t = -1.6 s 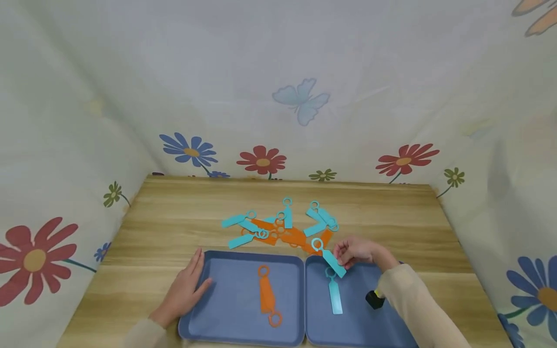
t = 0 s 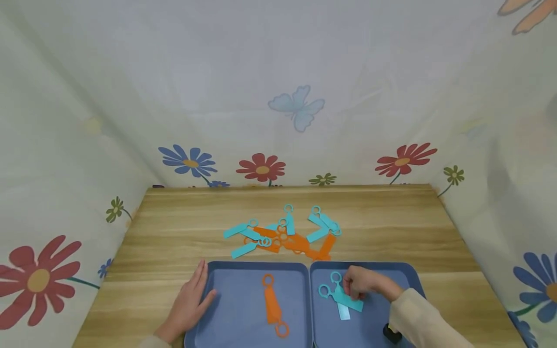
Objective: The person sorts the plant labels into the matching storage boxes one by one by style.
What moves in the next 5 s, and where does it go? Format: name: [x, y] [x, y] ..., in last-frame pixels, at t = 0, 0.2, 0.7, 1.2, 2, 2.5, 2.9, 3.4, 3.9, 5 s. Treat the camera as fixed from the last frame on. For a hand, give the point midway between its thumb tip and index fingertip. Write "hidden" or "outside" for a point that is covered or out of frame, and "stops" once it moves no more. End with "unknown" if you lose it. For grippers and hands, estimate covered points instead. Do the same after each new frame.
right hand: [345, 294] [345, 293] [346, 291] [343, 289] [343, 288] [339, 279] [329, 255] [321, 236] [316, 231] [312, 233]

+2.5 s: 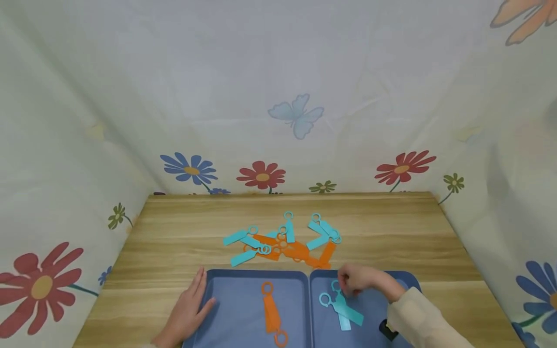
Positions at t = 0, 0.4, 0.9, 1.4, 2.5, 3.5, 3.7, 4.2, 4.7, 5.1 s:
right hand: [339, 287] [328, 262] [320, 243] [316, 238] [312, 240] [314, 246] [315, 246] [316, 246] [320, 242] [323, 236]

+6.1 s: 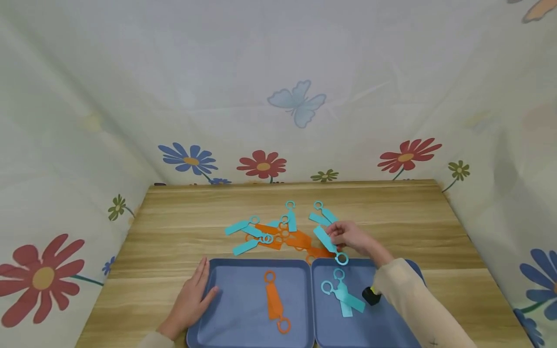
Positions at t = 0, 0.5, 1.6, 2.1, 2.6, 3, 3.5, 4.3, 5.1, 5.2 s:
teal plant label: [326, 241] [329, 263] [344, 296] stops
right hand: [322, 235] [324, 258] [338, 287] [340, 286] [336, 281] [330, 255] [329, 221] [330, 214] [334, 226] [334, 226]

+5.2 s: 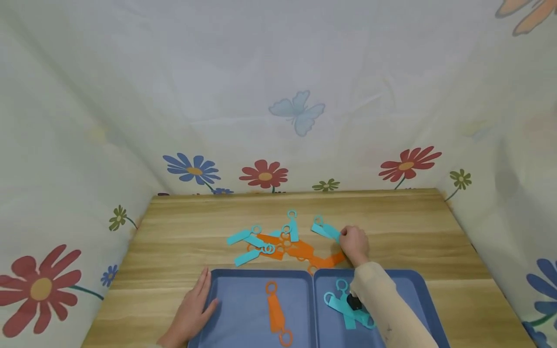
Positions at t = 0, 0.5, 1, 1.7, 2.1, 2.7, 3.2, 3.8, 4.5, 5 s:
teal plant label: [331, 231] [332, 231] [333, 228] [329, 232] [326, 239] [328, 254] [333, 274] [345, 304] [350, 311] [350, 308]
right hand: [336, 235] [337, 236] [337, 235] [331, 236] [329, 244] [333, 259] [337, 273] [347, 293] [350, 296] [351, 295]

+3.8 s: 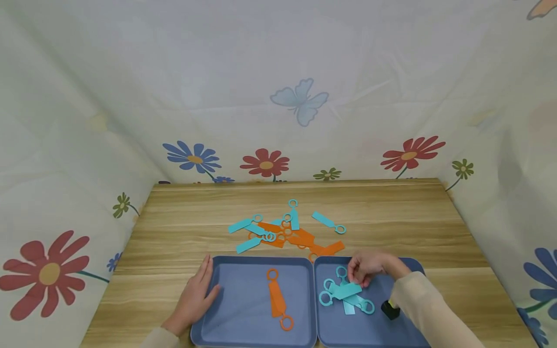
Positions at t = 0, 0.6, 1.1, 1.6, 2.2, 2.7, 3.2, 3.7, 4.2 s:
right hand: [346, 281] [349, 285] [351, 283] [352, 281] [342, 260] [332, 227] [335, 220] [333, 224] [333, 225]

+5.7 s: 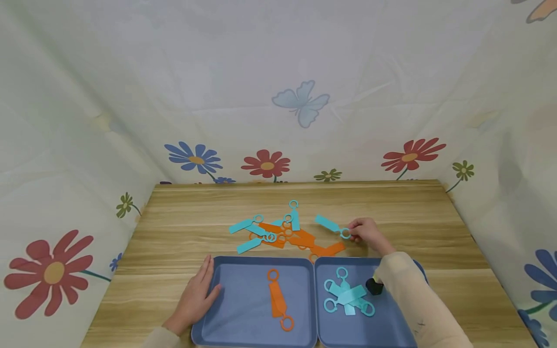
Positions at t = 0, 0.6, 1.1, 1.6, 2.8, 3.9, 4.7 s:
teal plant label: [329, 225] [328, 237] [330, 259] [335, 285] [351, 313] stops
right hand: [341, 229] [342, 238] [344, 254] [348, 272] [359, 287] [348, 260] [330, 238]

